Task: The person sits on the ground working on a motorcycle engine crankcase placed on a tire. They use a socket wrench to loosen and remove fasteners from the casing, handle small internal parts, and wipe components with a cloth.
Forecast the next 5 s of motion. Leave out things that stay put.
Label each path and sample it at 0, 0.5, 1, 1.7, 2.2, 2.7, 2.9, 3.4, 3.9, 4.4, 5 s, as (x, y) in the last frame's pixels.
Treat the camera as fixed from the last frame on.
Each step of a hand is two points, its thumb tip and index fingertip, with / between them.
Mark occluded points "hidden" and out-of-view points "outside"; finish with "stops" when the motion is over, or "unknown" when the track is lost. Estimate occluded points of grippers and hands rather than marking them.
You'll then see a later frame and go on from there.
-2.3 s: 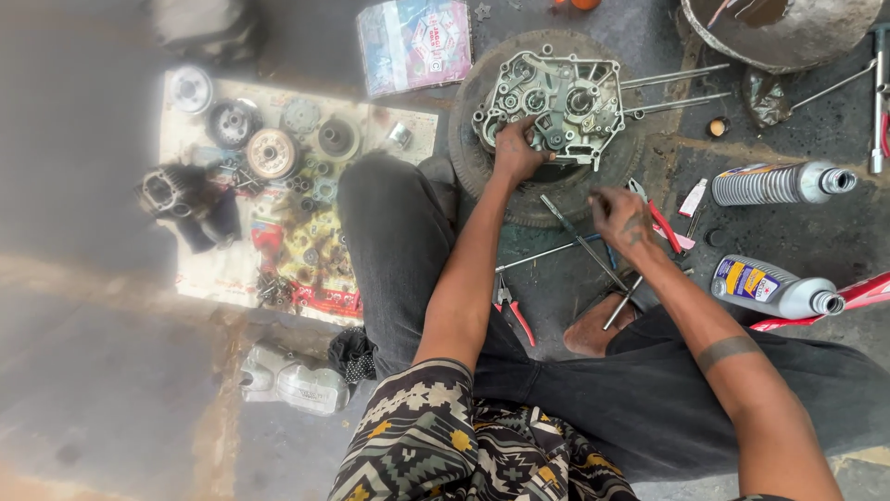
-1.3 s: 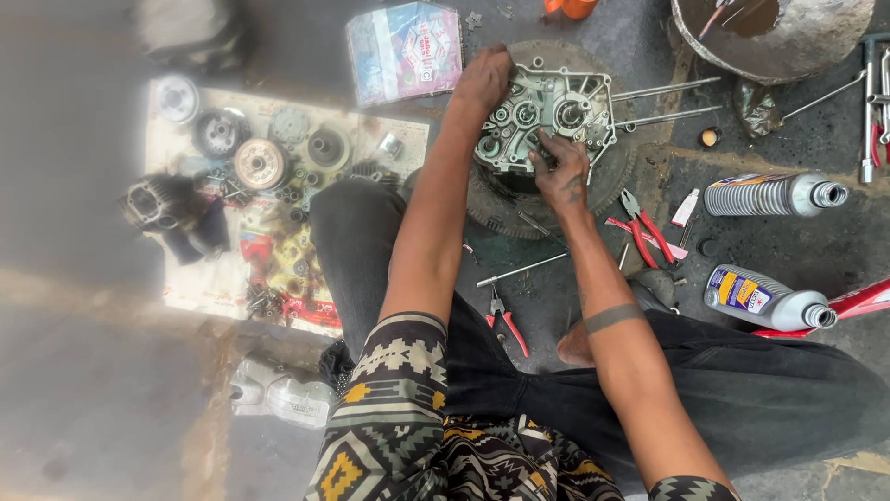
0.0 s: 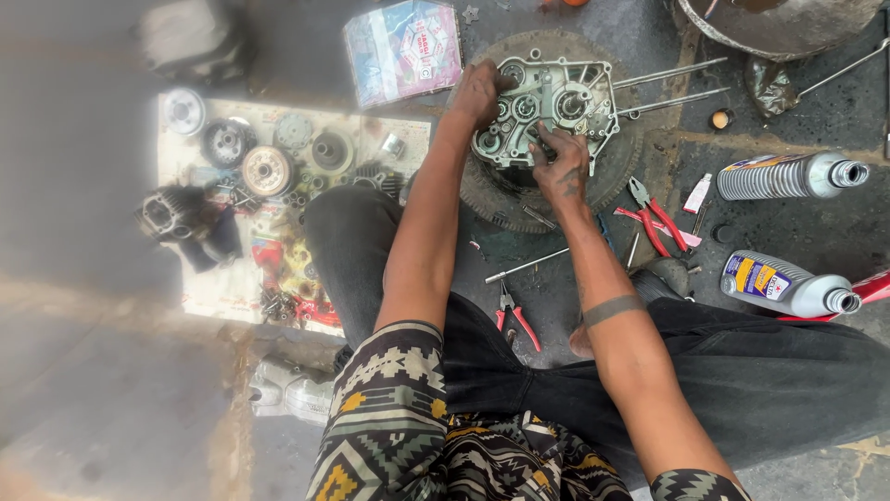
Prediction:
left hand: (492, 85)/(505, 85) (506, 78)/(512, 80) (506, 77)/(509, 79) (512, 69)/(521, 76) (509, 79)/(518, 79) (511, 81)/(525, 80) (506, 86)/(530, 68) (500, 92)/(511, 78) (515, 88)/(517, 85) (510, 93)/(507, 97) (508, 96)/(510, 92)

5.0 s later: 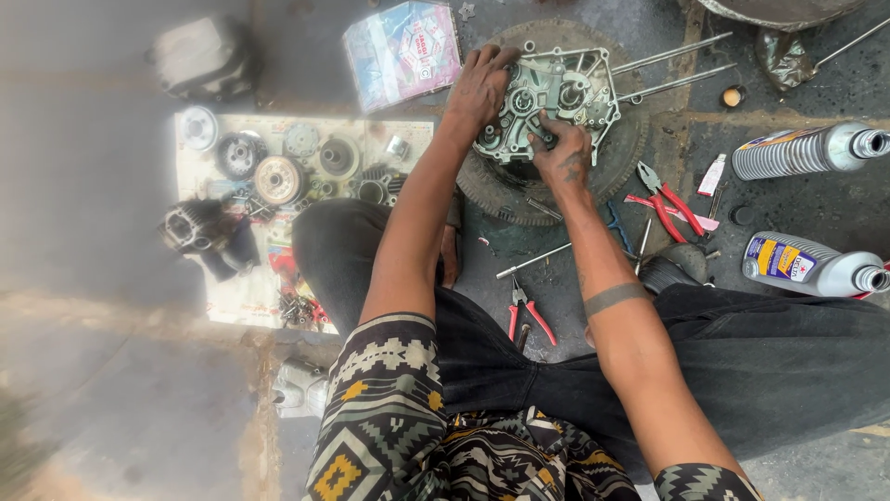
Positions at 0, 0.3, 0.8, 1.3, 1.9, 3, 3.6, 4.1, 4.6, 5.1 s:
silver T-handle socket wrench: (548, 212) (548, 212) (548, 212) (548, 212) (548, 212) (548, 212) (548, 212) (548, 212) (571, 256) (538, 244)
right hand: (531, 139)/(543, 116) (530, 137)/(543, 115) (530, 137)/(539, 119) (528, 135)/(537, 126) (522, 147)/(549, 109) (525, 139)/(551, 122) (549, 171)/(557, 161) (601, 249)/(578, 257) (602, 212)/(632, 215) (519, 188)/(518, 187)

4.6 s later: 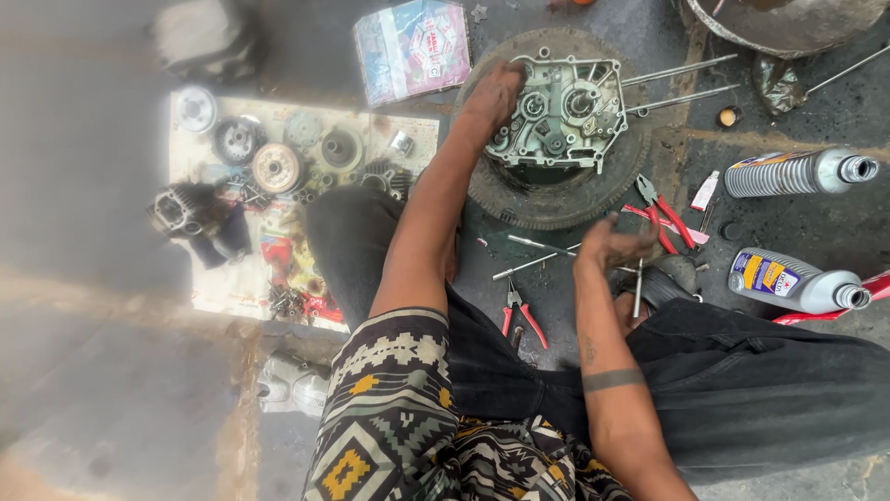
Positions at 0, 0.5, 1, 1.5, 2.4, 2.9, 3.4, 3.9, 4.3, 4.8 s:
silver T-handle socket wrench: (573, 253) (542, 240) (542, 240) (547, 238) (581, 171) (571, 174) (568, 170) (573, 169) (567, 171) (564, 170)
right hand: (606, 211)/(635, 216) (527, 182)/(526, 182) (553, 244)/(550, 258) (549, 232)/(538, 235) (588, 208)/(609, 181) (579, 211)/(590, 181) (578, 209)/(587, 178) stops

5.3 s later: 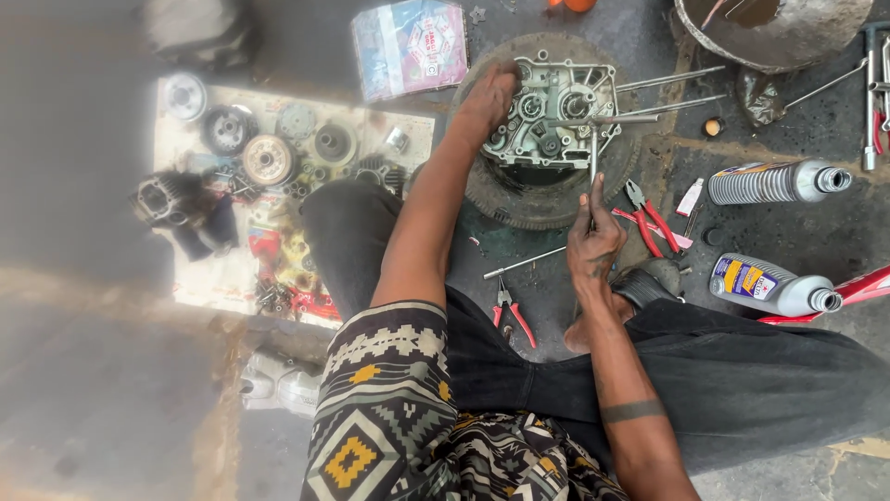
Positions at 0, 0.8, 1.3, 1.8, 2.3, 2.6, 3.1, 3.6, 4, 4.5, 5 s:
silver T-handle socket wrench: (594, 161) (589, 169) (581, 228) (562, 251) (539, 281) stops
left hand: (508, 84)/(512, 83) (513, 78)/(512, 40) (532, 128)/(524, 100) (541, 179)/(541, 167) (524, 68)/(512, 55) (517, 92)/(486, 104) (529, 92)/(495, 103) (523, 93)/(511, 83) (532, 101)/(521, 79) (517, 106)/(530, 100) (516, 118)/(531, 105)
right hand: (583, 198)/(600, 173) (582, 200)/(594, 188) (556, 218)/(562, 246) (546, 249)/(549, 267) (563, 152)/(566, 152) (543, 139)/(536, 75) (539, 146)/(536, 81) (537, 133)/(537, 86) (537, 135)/(537, 87) (538, 140)/(538, 100) (538, 143)/(540, 103)

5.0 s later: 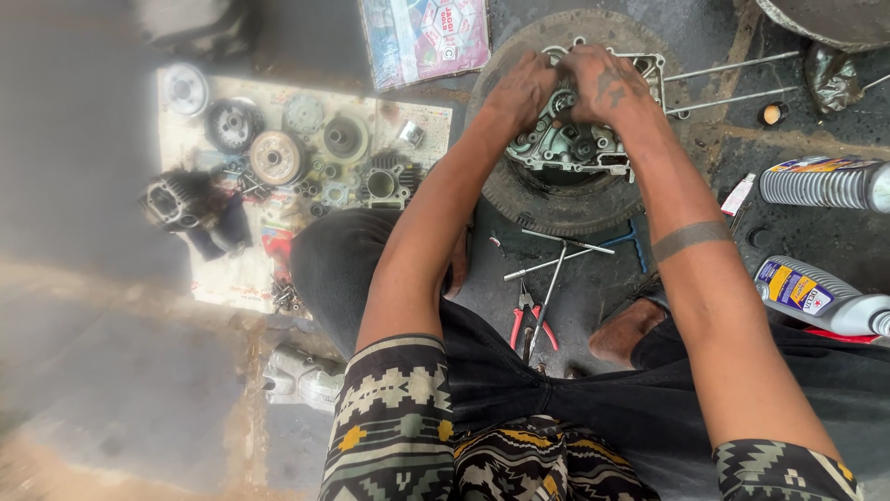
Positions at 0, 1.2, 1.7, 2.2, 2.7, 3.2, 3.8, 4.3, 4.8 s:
left hand: (538, 93)/(555, 78) (544, 92)/(547, 92) (545, 91)/(541, 97) (542, 93)/(538, 93) (539, 95)/(538, 100) (541, 94)/(540, 76) (539, 103)/(534, 91) (532, 102)/(531, 93) (531, 97)/(544, 80)

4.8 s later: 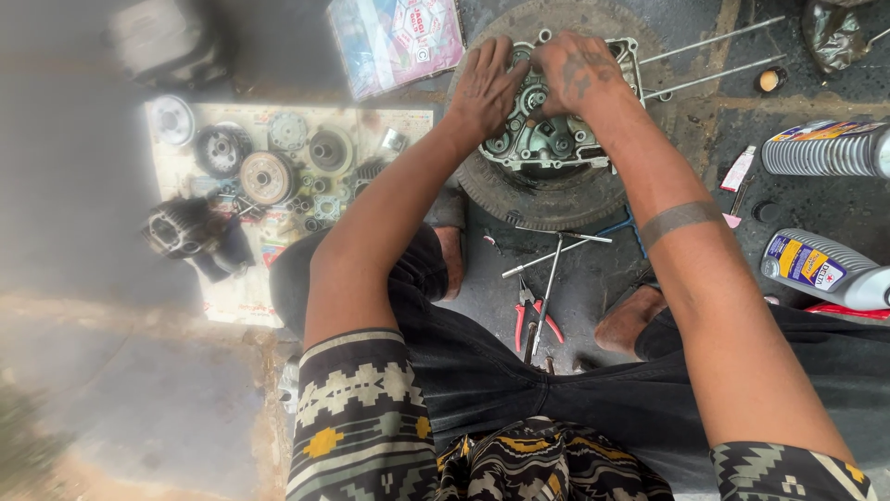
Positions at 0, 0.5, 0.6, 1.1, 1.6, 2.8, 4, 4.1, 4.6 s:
silver T-handle socket wrench: (552, 276) (552, 276) (552, 276) (552, 276) (552, 276) (623, 245) (558, 173) stops
left hand: (503, 88)/(515, 69) (499, 115)/(506, 80) (503, 128)/(502, 89) (507, 89)/(502, 49) (516, 78)/(488, 50) (527, 159)/(533, 127) (517, 156)/(526, 103) (516, 158)/(524, 103) (526, 150)/(526, 102)
right hand: (531, 125)/(542, 68) (533, 125)/(539, 69) (534, 125)/(541, 71) (530, 130)/(540, 77) (631, 119)/(636, 111) (623, 215)/(623, 229) (590, 194)/(598, 157) stops

